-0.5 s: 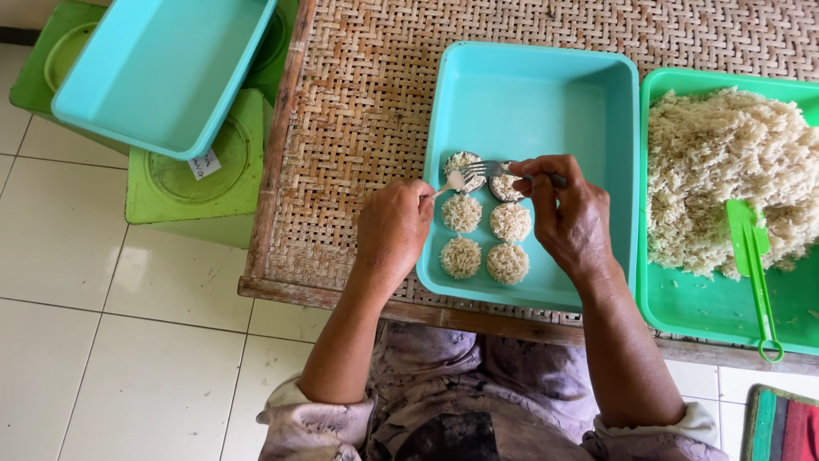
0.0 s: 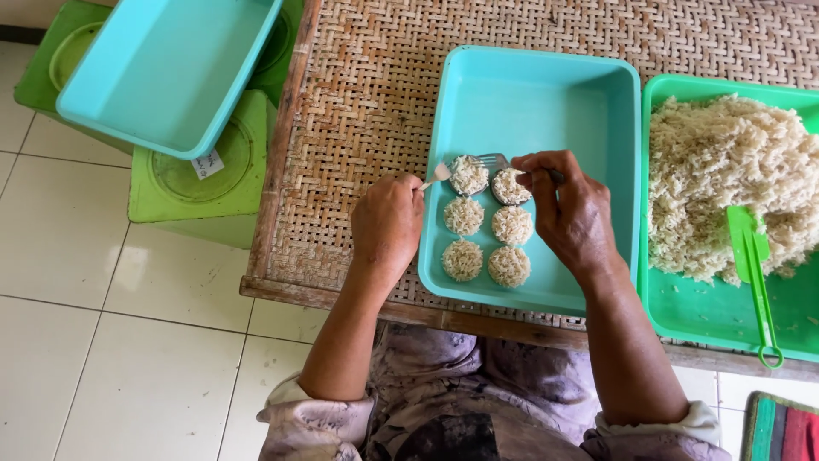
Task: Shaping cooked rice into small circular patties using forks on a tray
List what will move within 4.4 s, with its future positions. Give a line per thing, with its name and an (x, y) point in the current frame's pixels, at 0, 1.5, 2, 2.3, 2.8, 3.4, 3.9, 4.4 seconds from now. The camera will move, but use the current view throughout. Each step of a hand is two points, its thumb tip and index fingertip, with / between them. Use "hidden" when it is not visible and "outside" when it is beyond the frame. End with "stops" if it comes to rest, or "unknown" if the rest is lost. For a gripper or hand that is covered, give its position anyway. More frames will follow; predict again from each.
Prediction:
large metal fork: (514, 164) (508, 166) (501, 160) (495, 155) (509, 147) (500, 154) (488, 178) (492, 168)
right hand: (538, 167)/(526, 166) (542, 172)/(528, 171) (531, 162)/(519, 161) (520, 158)/(506, 156) (538, 149)/(524, 146) (525, 156)/(512, 155) (512, 185)/(498, 180) (518, 177)/(503, 172)

